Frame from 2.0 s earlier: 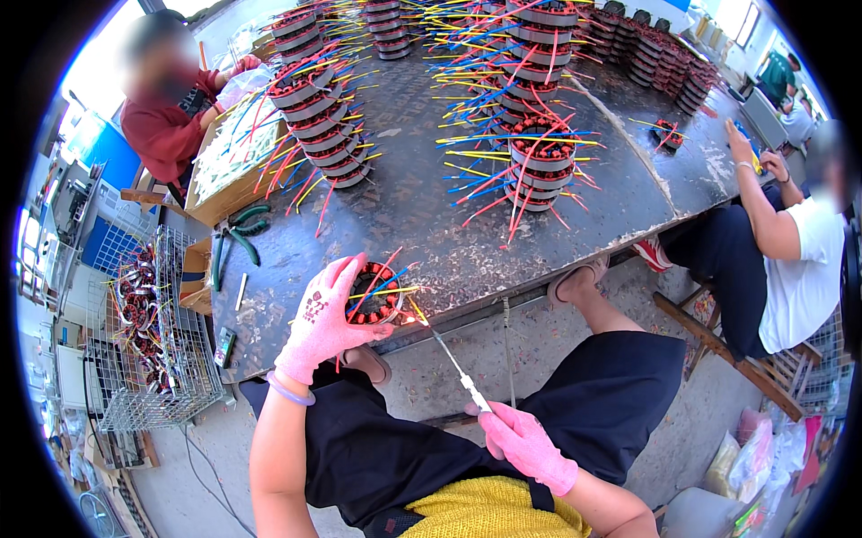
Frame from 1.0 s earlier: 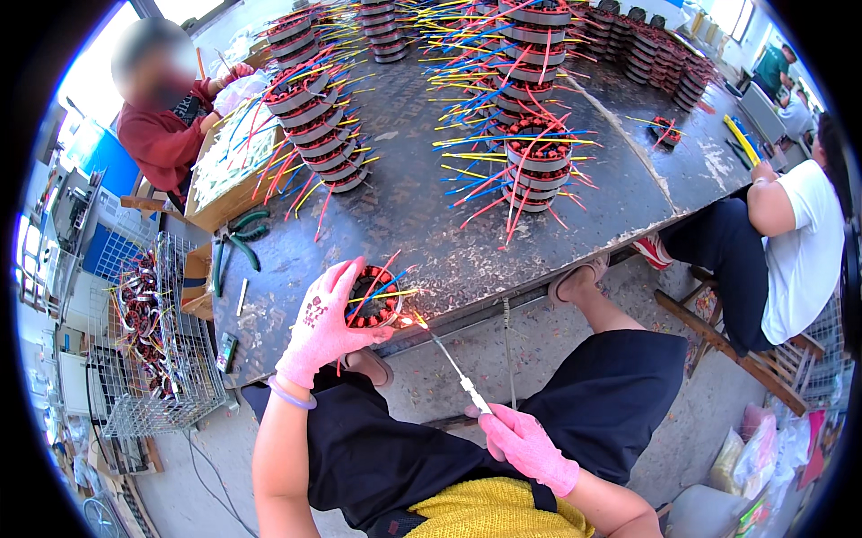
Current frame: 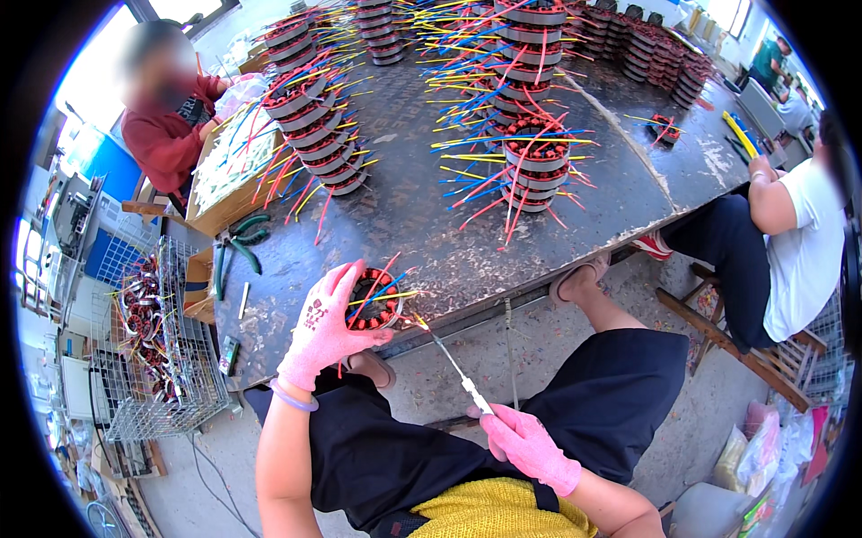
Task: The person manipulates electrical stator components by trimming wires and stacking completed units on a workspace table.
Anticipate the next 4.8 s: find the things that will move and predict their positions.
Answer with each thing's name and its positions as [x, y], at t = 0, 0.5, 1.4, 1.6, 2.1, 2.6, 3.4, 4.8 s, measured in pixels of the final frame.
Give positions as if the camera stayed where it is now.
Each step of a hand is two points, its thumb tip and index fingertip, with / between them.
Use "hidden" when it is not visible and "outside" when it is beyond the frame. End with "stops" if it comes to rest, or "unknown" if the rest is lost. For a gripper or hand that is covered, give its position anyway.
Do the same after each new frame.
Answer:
left hand: [384, 337]/[359, 262] [383, 342]/[376, 271] [382, 343]/[373, 274] [384, 344]/[374, 274] [381, 346]/[370, 271] [382, 345]/[367, 271] unknown

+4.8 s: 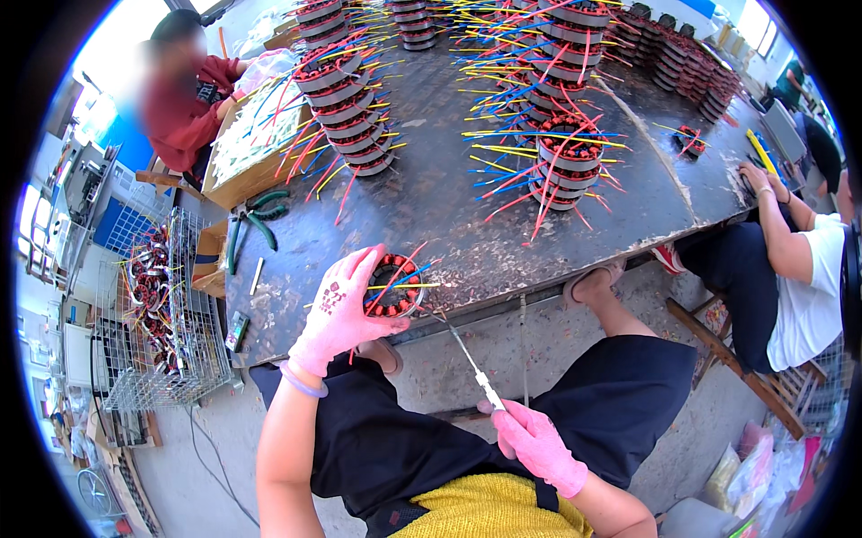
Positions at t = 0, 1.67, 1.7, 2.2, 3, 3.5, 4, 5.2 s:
round stator with red coils and colored wires: [391, 286] [393, 287] [394, 286] [402, 283] [378, 259] [369, 270] stops
left hand: [402, 325]/[381, 249] [401, 326]/[383, 247] [401, 326]/[382, 247] [408, 320]/[388, 243] [396, 290]/[356, 220] [391, 291]/[344, 233] stops

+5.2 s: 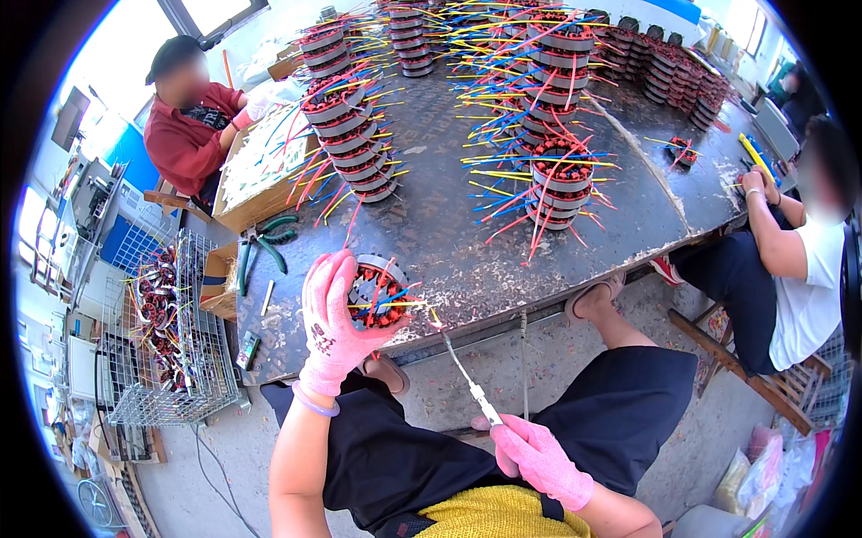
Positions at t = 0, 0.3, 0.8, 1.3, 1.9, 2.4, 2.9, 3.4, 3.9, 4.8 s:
round stator with red coils and colored wires: [376, 293] [380, 292] [395, 313] stops
slim gas torch with white handle: [482, 401] [498, 396] [502, 392] [493, 385] [485, 387] [489, 386] [502, 390] [491, 393] stops
left hand: [395, 315]/[352, 258] [396, 323]/[362, 253] [401, 350]/[398, 275] [394, 358]/[386, 283] [389, 357]/[386, 286] [391, 354]/[391, 283] [401, 348]/[399, 279] stops
right hand: [496, 430]/[477, 427] [507, 426]/[489, 420] [507, 417]/[492, 413] [494, 403]/[486, 420] [488, 407]/[476, 417] [494, 405]/[484, 419] [510, 418]/[494, 410] [501, 420]/[486, 412] stops

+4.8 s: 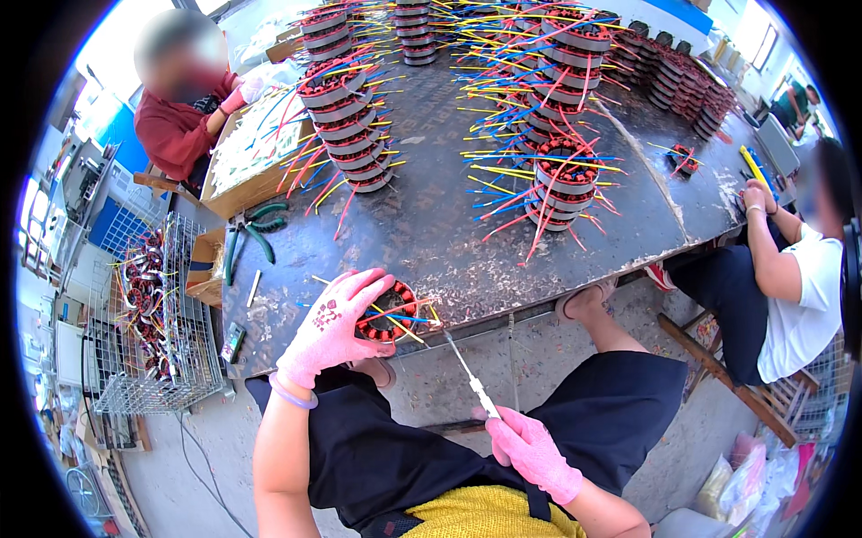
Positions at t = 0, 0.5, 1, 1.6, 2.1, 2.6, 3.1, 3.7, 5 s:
right hand: [491, 424]/[474, 414] [489, 422]/[472, 414] [487, 420]/[470, 414] [486, 420]/[469, 414] [486, 419]/[468, 413] [484, 420]/[468, 413] [483, 420]/[467, 411] [486, 418]/[469, 410] [474, 411]/[467, 419]

